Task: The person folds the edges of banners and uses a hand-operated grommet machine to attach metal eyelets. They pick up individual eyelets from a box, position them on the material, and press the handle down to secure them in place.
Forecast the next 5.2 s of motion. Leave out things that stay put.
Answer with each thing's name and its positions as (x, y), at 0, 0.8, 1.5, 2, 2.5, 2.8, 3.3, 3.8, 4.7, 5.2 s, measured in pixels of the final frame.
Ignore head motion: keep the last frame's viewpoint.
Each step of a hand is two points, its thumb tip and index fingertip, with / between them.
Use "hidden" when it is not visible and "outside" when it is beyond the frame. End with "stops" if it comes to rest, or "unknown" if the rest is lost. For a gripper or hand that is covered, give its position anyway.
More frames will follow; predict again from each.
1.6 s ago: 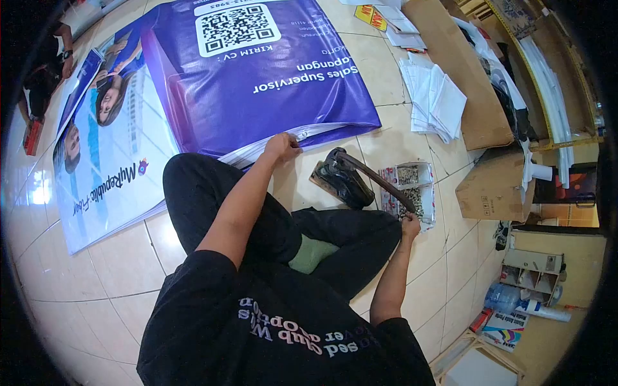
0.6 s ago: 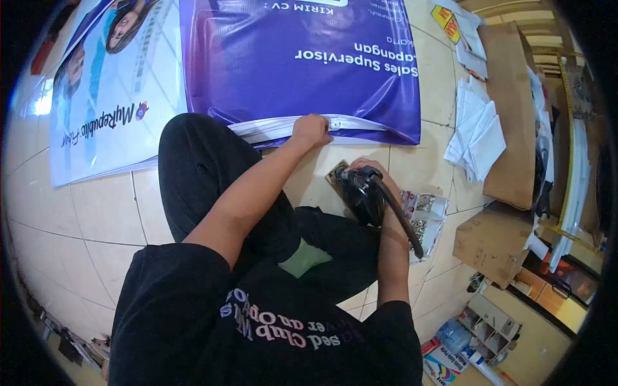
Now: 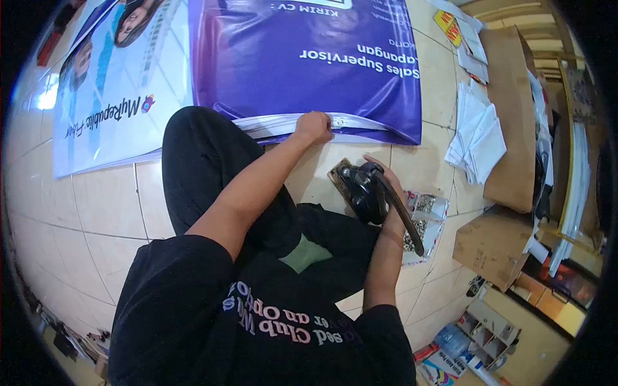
black hand-lever grommet press: (364, 191) (367, 177) (358, 163) stops
left hand: (331, 138)/(326, 131) (334, 141)/(337, 136) (333, 146)/(337, 141) (333, 147)/(338, 142) (340, 162)/(337, 154) (344, 137)/(343, 146) (339, 141)/(337, 152) stops
right hand: (369, 171)/(362, 163) (368, 171)/(373, 172) (358, 155)/(364, 155) (358, 151)/(362, 153) (424, 189)/(435, 179) (412, 201)/(417, 195) (415, 199)/(418, 197) (423, 201)/(425, 198) (375, 158)/(375, 154) (378, 153)/(371, 150)

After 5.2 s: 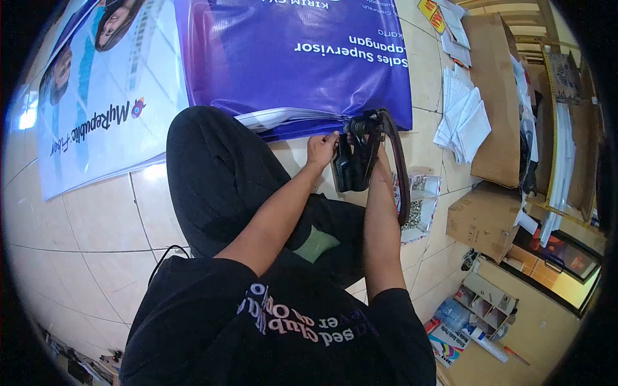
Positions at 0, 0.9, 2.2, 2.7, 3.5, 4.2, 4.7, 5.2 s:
black hand-lever grommet press: (357, 151) (357, 151) (364, 153) (368, 148) (372, 147) (365, 154) (360, 148) (354, 148)
stack of purple banners with QR code: (295, 44) (298, 44) (306, 48) (314, 41) (314, 41) (314, 41) (314, 36) (309, 37)
left hand: (337, 132)/(337, 143) (336, 132)/(337, 141) (338, 136)/(338, 145) (427, 176)/(430, 164) (428, 170)/(429, 160) (333, 160)/(327, 148) (336, 154)/(339, 129) (333, 158)/(338, 124)
right hand: (374, 140)/(368, 137) (379, 126)/(368, 123) (380, 187)/(380, 196) (425, 216)/(422, 201) (397, 177)/(409, 170) (389, 170)/(385, 157) (360, 152)/(364, 151) (373, 139)/(363, 130)

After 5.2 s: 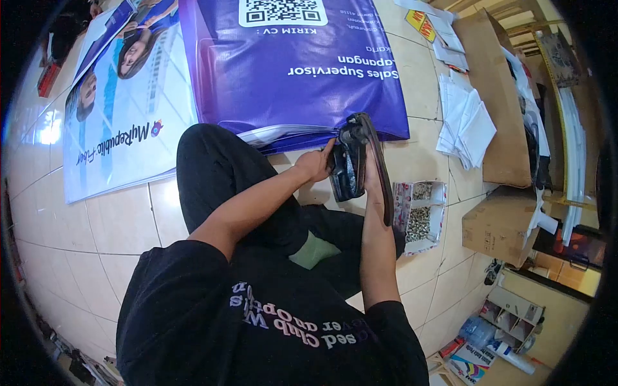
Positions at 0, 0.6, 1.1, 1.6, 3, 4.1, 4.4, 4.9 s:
black hand-lever grommet press: (351, 159) (349, 159) (355, 178) (362, 190) stops
stack of purple banners with QR code: (292, 60) (291, 61) (296, 59) (297, 60) (293, 56) (308, 56) (313, 54) (316, 54)
left hand: (328, 168)/(330, 136) (324, 160)/(327, 136) (318, 143)/(324, 135) (333, 118)/(317, 119) (318, 140)/(314, 136) (318, 145)/(318, 138) stops
right hand: (367, 149)/(359, 142) (362, 161)/(360, 151) (362, 189)/(367, 182) (423, 250)/(427, 245) (402, 234)/(405, 233) (410, 235)/(415, 232) (406, 236)/(406, 233) (380, 210)/(388, 201)

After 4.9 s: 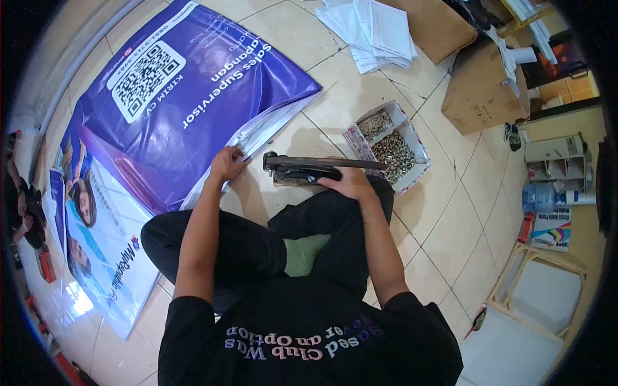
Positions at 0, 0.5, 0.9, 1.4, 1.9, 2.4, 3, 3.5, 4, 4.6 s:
black hand-lever grommet press: (304, 171) (303, 174) (302, 173) (302, 173) (302, 173) (290, 172) (272, 159) (263, 156) (272, 164) (272, 164)
stack of purple banners with QR code: (182, 99) (191, 97) (188, 104) (181, 119) (188, 130) (182, 127) (171, 122) (168, 125) (173, 121) (168, 123)
left hand: (245, 163)/(240, 155) (244, 159)/(237, 155) (243, 156)/(238, 154) (244, 160)/(238, 153) (243, 158)/(238, 150) (241, 160)/(238, 156) (238, 160)/(237, 156) (235, 159)/(236, 156) (236, 151)/(236, 149) (240, 158)/(240, 151)
right hand: (327, 177)/(331, 162) (313, 155)/(310, 154) (279, 146)/(277, 143) (282, 167)/(276, 166) (284, 167)/(273, 167) (287, 179)/(282, 164) (261, 153)/(269, 149) (252, 148)/(261, 143) (266, 161)/(272, 154) (266, 159)/(271, 151)

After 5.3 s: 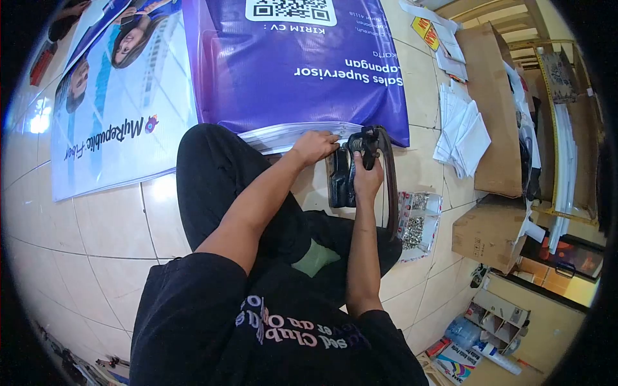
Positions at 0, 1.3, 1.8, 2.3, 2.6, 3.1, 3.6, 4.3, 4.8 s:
stack of purple banners with QR code: (296, 60) (309, 61) (300, 66) (297, 67) (298, 67) (300, 67) (301, 65) (301, 64) (294, 63)
left hand: (331, 151)/(337, 146) (332, 140)/(332, 150) (335, 135)/(334, 144) (335, 136)/(332, 147) (336, 141)/(335, 153) (335, 146)/(330, 158) stops
right hand: (358, 153)/(364, 153) (366, 155)/(359, 154) (358, 159)/(353, 156) (359, 160)/(354, 155) (368, 168)/(361, 162) (414, 198)/(417, 193) (406, 202)/(409, 197) (377, 162)/(378, 160) (348, 141)/(348, 140)

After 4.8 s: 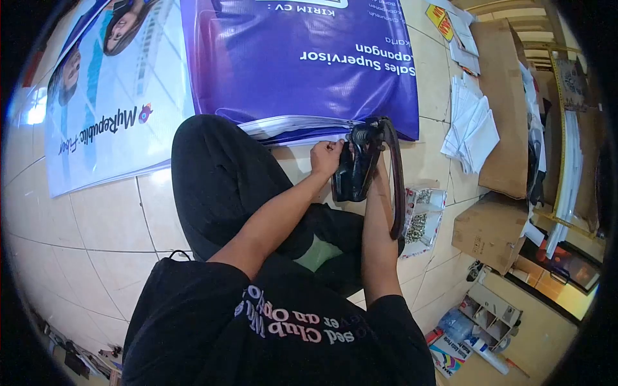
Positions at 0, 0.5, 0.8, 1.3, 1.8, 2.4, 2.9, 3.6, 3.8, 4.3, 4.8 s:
black hand-lever grommet press: (358, 160) (358, 160) (358, 160) (363, 161) (370, 154) (368, 155) (367, 166) (360, 160) (362, 155) (372, 194) (372, 195)
stack of purple banners with QR code: (301, 48) (302, 49) (303, 51) (310, 51) (322, 47) (322, 47) (311, 46) (307, 47) (313, 46) (312, 46) (320, 47)
left hand: (342, 141)/(336, 152) (342, 141)/(336, 151) (343, 141)/(337, 151) (342, 142)/(336, 149) (431, 193)/(432, 180) (437, 173)/(433, 159) (340, 144)/(342, 151) (338, 132)/(343, 138) (340, 138)/(336, 136) (333, 152)/(333, 149) (343, 140)/(347, 132)
right hand: (356, 133)/(355, 130) (369, 147)/(367, 142) (400, 185)/(399, 174) (385, 195)/(382, 201) (418, 213)/(418, 203) (409, 191)/(401, 186) (399, 189)/(390, 181) (376, 171)/(370, 158) (357, 167)/(364, 163) (389, 216)/(395, 205) (405, 247)/(405, 242)

